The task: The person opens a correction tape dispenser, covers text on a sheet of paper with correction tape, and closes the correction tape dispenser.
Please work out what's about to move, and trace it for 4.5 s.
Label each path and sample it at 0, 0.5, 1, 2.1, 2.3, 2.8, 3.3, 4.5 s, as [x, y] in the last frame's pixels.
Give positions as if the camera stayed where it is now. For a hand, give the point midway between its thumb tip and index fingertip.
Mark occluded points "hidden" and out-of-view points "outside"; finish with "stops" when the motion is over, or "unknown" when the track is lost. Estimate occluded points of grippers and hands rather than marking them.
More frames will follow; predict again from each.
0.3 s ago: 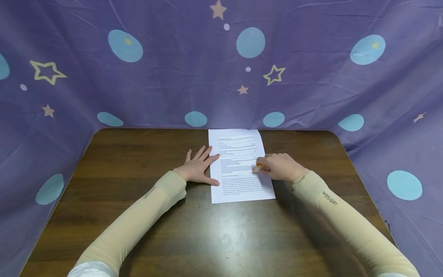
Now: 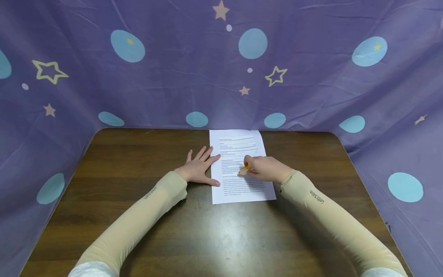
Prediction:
orange correction tape dispenser: [244, 169] [233, 171] [230, 170] [226, 172] [226, 173] [228, 173] [236, 172] [248, 171]
right hand: [242, 171] [231, 172] [229, 172] [224, 176] [224, 175] [227, 175] [235, 175] [246, 173]

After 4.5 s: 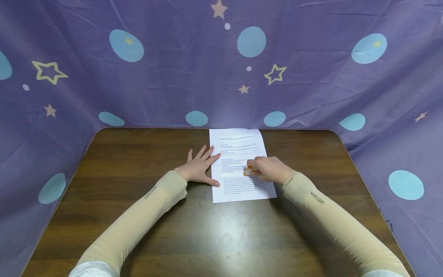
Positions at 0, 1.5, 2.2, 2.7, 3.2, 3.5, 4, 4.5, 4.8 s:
orange correction tape dispenser: [248, 171] [226, 175] [228, 176] [235, 176] [243, 175] [248, 175] [254, 174] [262, 174] [262, 174]
right hand: [246, 172] [225, 178] [228, 178] [235, 178] [243, 177] [248, 176] [255, 176] [262, 176] [263, 176]

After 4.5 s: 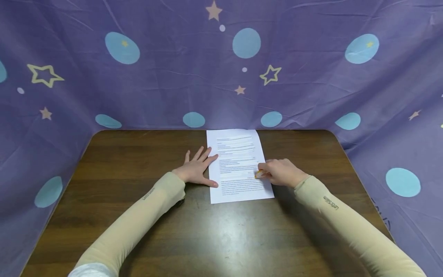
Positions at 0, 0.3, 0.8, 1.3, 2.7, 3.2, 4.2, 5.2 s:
orange correction tape dispenser: [259, 174] [259, 174] [251, 175] [251, 175] [264, 173] [264, 172] [234, 175] [230, 180]
right hand: [260, 176] [260, 176] [250, 177] [251, 177] [264, 174] [261, 175] [231, 180] [228, 183]

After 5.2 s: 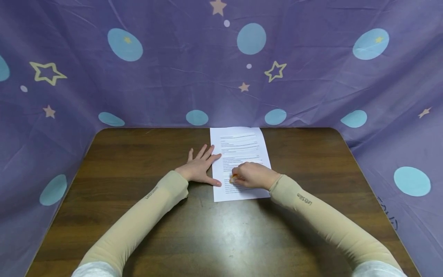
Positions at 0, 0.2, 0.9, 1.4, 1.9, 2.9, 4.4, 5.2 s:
orange correction tape dispenser: [233, 178] [233, 178] [237, 179] [242, 178] [248, 177] [256, 177] [271, 175] [269, 177]
right hand: [231, 181] [232, 181] [236, 181] [241, 180] [247, 180] [253, 179] [268, 178] [265, 180]

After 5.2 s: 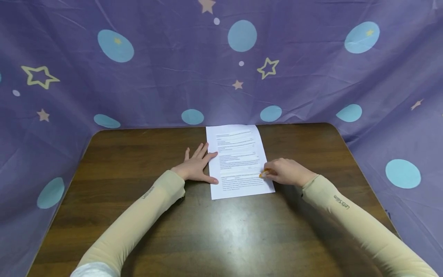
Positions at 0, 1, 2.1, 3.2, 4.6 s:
orange correction tape dispenser: [264, 174] [242, 178] [242, 179] [255, 177] [267, 176]
right hand: [261, 177] [240, 181] [242, 180] [254, 180] [265, 179]

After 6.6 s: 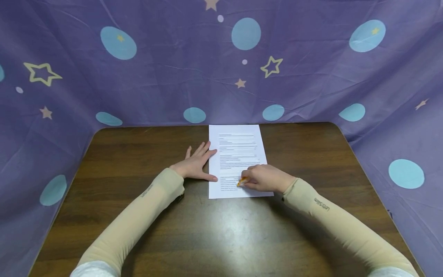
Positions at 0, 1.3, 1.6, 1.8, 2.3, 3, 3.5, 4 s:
orange correction tape dispenser: [242, 182] [237, 185] [239, 184] [243, 184] [250, 183] [261, 182] [269, 182] [268, 181]
right hand: [241, 185] [236, 187] [240, 186] [243, 186] [251, 185] [261, 185] [267, 184] [268, 185]

